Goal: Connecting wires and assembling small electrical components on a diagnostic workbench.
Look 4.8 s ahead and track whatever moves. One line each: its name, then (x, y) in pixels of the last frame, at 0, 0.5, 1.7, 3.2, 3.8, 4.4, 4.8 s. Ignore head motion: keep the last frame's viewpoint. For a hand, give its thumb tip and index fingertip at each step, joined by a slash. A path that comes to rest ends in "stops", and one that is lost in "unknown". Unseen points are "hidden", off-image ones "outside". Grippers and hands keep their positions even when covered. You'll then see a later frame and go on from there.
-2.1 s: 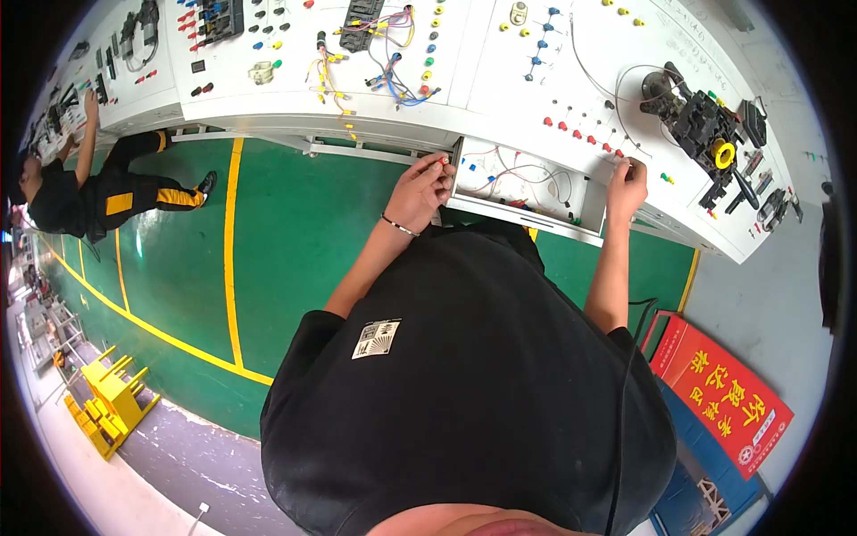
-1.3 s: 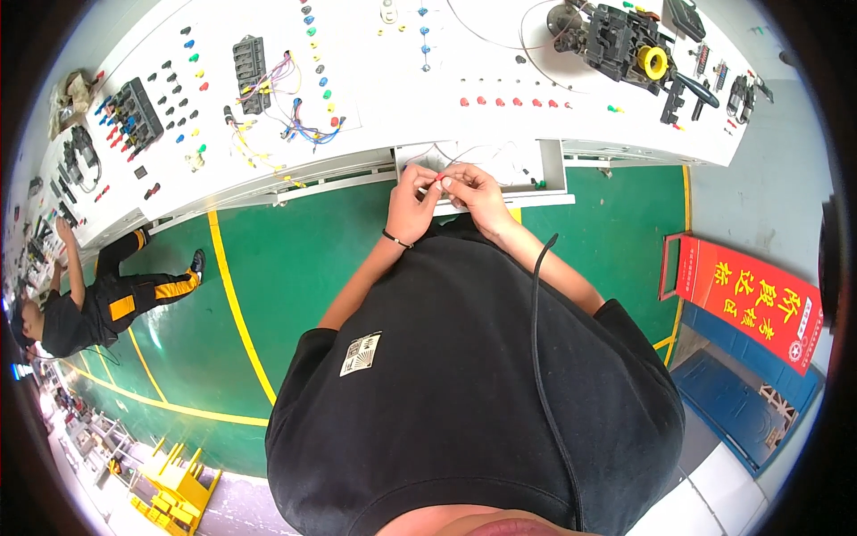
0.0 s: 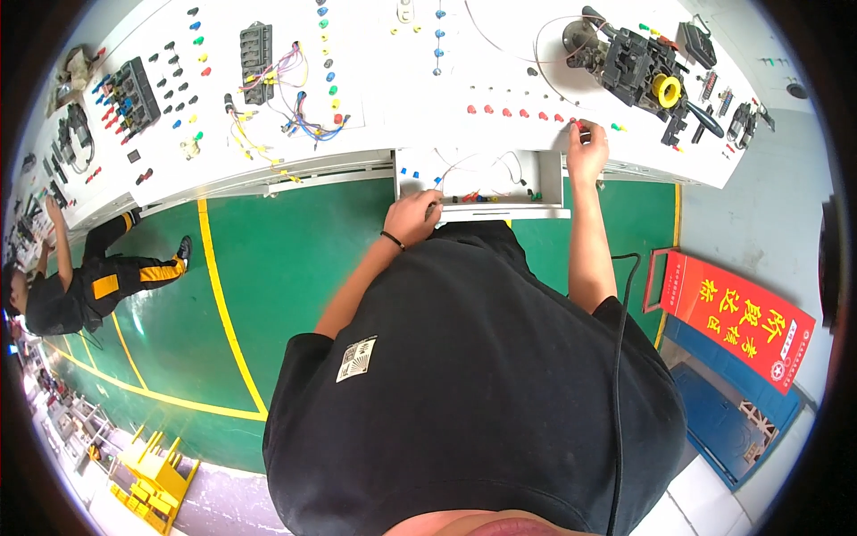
blue terminal cap: (416, 174) (416, 174) (416, 174) (416, 174) (427, 127) (440, 74) (437, 78)
left hand: (439, 206)/(439, 197) (439, 209)/(439, 199) (438, 214)/(438, 206) (438, 224)/(434, 220) (438, 230)/(434, 225) stops
right hand: (575, 125)/(580, 124) (576, 128)/(582, 126) (576, 115)/(579, 130) (554, 132)/(552, 141) (412, 192)/(417, 183) (444, 78)/(454, 75) (439, 83)/(447, 79)

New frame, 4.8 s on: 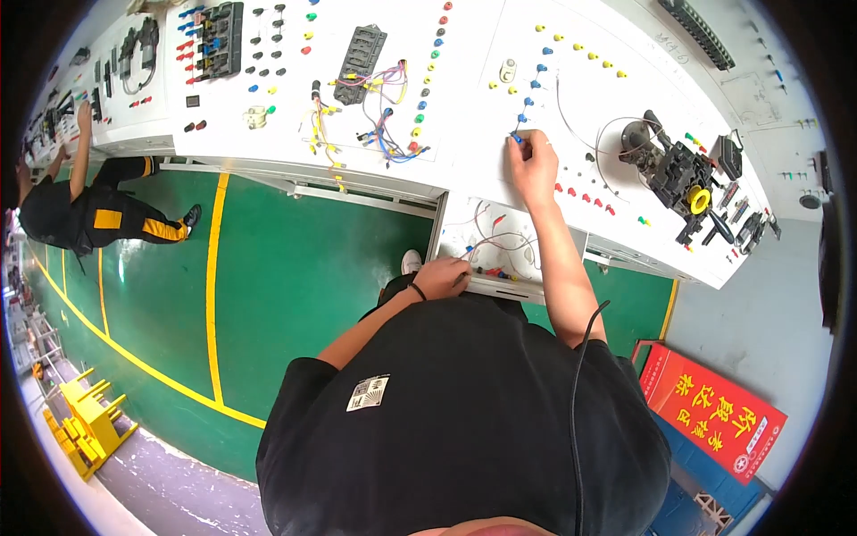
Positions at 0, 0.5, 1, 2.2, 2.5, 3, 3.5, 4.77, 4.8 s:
left hand: (468, 276)/(466, 272) (470, 274)/(467, 270) (468, 274)/(467, 269) (511, 133)/(493, 137) (497, 137)/(499, 129) (497, 133)/(496, 124) (498, 130)/(480, 131) (506, 136)/(495, 128) (504, 135)/(494, 126)
right hand: (512, 141)/(520, 141) (514, 131)/(529, 138) (510, 131)/(521, 142) (603, 205)/(600, 215) (597, 199)/(590, 219) (598, 201)/(594, 210) stops

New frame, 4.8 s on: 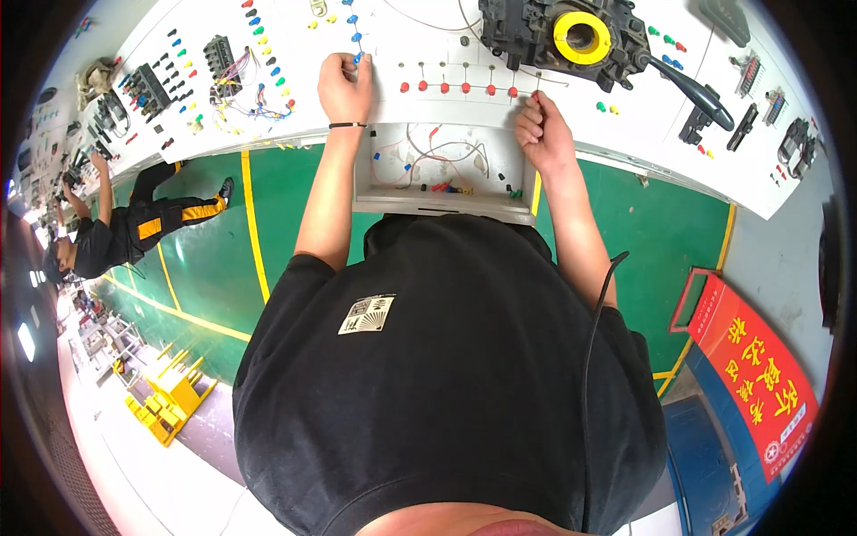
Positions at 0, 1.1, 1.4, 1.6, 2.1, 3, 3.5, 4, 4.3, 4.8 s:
right hand: (539, 93)/(533, 105) (542, 91)/(542, 112) (539, 92)/(539, 111) (537, 94)/(539, 114) (540, 93)/(537, 112) (533, 97)/(531, 114) (535, 97)/(533, 116) (530, 97)/(527, 124) (535, 96)/(537, 121) (528, 106)/(544, 111)

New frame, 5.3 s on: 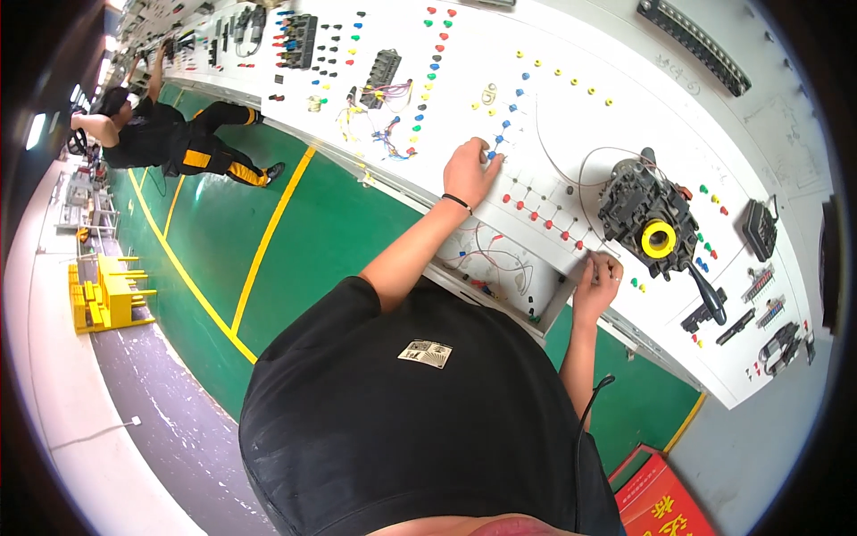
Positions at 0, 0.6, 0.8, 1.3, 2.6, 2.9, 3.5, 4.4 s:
blue terminal cap: (490, 154) (494, 154) (493, 148) (495, 152) (503, 143) (505, 143) (503, 162) (504, 155)
left hand: (499, 158)/(486, 152) (498, 160)/(494, 153) (493, 161)/(496, 157) (499, 178)/(504, 177) (520, 182)/(514, 186) (504, 154)/(497, 162) (506, 160)/(490, 166) (506, 158)/(491, 164)

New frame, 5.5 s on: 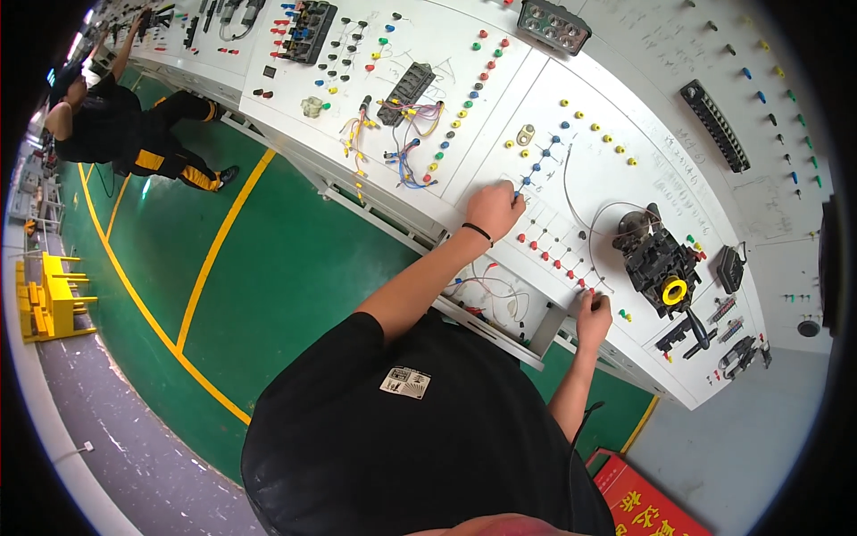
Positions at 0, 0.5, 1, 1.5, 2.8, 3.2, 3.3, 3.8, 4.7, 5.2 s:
left hand: (521, 197)/(507, 205) (522, 197)/(506, 202) (523, 196)/(506, 207) (520, 197)/(506, 205) (462, 298)/(460, 288) (453, 308)/(447, 301) (448, 316)/(440, 310) (437, 313)/(436, 309) (458, 329)/(453, 320) (458, 327)/(455, 317)
right hand: (592, 292)/(591, 303) (594, 286)/(594, 299) (590, 291)/(592, 298) (592, 289)/(589, 296) (502, 305)/(505, 303) (475, 324)/(482, 320) (468, 329)/(474, 321) (477, 335)/(476, 326) (506, 346)/(506, 343) (506, 345)/(505, 343)

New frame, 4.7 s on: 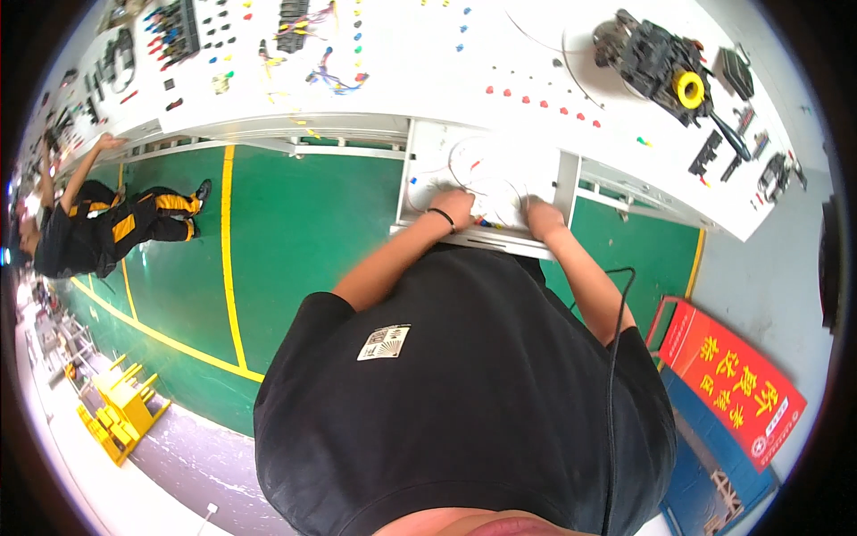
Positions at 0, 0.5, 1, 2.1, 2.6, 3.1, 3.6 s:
right hand: (533, 216)/(532, 213) (532, 215)/(530, 214) (538, 222)/(533, 218) (545, 232)/(541, 228) (544, 232)/(539, 227) (534, 225)/(532, 220) (530, 224)/(530, 216)

